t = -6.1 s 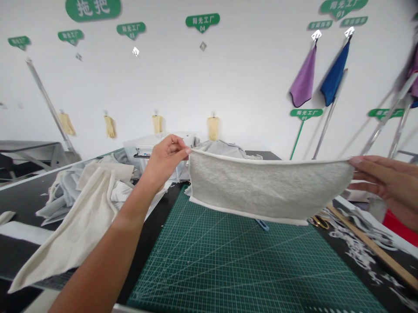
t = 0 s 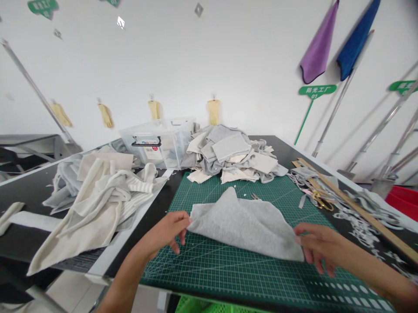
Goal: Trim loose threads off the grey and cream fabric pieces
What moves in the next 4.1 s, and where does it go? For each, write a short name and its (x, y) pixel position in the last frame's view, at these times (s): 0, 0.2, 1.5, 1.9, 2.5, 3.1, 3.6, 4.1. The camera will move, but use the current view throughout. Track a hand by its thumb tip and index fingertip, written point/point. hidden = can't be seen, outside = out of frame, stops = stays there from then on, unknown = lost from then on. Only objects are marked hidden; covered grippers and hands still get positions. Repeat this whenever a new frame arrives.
grey hemmed fabric piece: (245, 226) (241, 236) (255, 198) (261, 198) (241, 251) (239, 250) (237, 244) (235, 244)
blue thread snips: (255, 197) (255, 197) (255, 197) (255, 197) hidden hidden hidden (270, 210)
left hand: (194, 219)/(189, 230) (191, 224)/(190, 223) (220, 170)/(218, 172) (196, 193)/(199, 192) (195, 235)/(208, 239) (209, 207)/(209, 199) (202, 191)/(201, 190) (201, 190)/(200, 191)
right hand: (294, 236)/(295, 239) (282, 228)/(283, 235) (287, 165)/(286, 167) (341, 200)/(332, 190) (280, 222)/(277, 225) (272, 208)/(273, 209) (270, 208)/(271, 212) (264, 213)/(270, 215)

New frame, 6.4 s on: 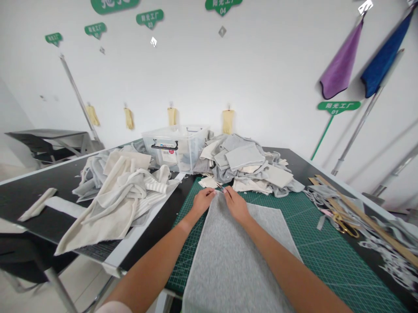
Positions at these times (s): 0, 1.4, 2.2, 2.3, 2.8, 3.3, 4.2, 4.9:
grey hemmed fabric piece: (242, 260) (243, 262) (243, 262) (243, 262) (242, 263) (242, 263) (243, 259) (252, 261)
blue thread snips: (222, 188) (222, 194) (221, 195) (221, 195) (220, 194) (220, 194) (246, 187) (292, 198)
left hand: (215, 192)/(216, 193) (214, 191)/(216, 195) (214, 192)/(216, 196) (214, 192)/(216, 196) (214, 193)/(216, 196) (215, 192)/(218, 195) (208, 193)/(210, 192) (278, 213)/(275, 204)
right hand: (226, 191)/(224, 195) (221, 195)/(225, 199) (220, 196)/(224, 199) (220, 196)/(223, 199) (220, 197)/(223, 200) (222, 195)/(224, 201) (247, 188)/(246, 196) (292, 197)/(292, 209)

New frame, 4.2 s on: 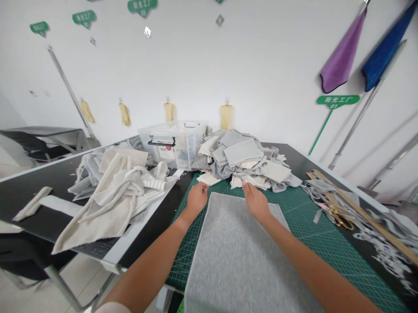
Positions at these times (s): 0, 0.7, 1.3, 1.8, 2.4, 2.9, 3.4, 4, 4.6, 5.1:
grey hemmed fabric piece: (241, 254) (250, 254) stops
blue thread snips: (244, 183) (290, 193) (287, 197) (279, 202) (281, 201) (282, 202) (281, 200) stops
left hand: (205, 189)/(208, 188) (276, 208)/(273, 199) (273, 204)/(272, 202) (275, 204)/(274, 203) (275, 199)/(275, 200) (277, 201)/(275, 201) (273, 195)/(274, 195) stops
right hand: (245, 184)/(244, 192) (290, 192)/(289, 204) (287, 193)/(289, 205) (283, 193)/(285, 206) (282, 194)/(284, 206) (283, 194)/(284, 206) (280, 196)/(281, 206) stops

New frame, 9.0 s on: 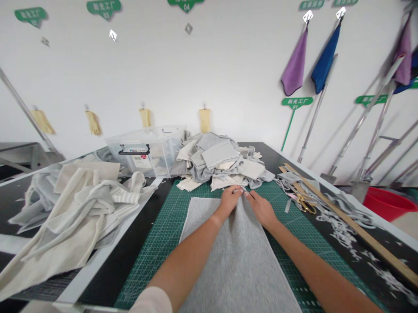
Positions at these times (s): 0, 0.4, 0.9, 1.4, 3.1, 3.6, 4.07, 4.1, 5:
blue thread snips: (250, 195) (250, 195) (248, 195) (249, 196) hidden hidden hidden hidden (261, 195)
left hand: (242, 191)/(244, 189) (242, 191)/(244, 190) (241, 190)/(243, 188) (241, 190)/(243, 189) (246, 193)/(247, 192) (246, 193)/(247, 193) (245, 193)/(246, 192) (245, 193)/(246, 192) (260, 251)/(258, 231)

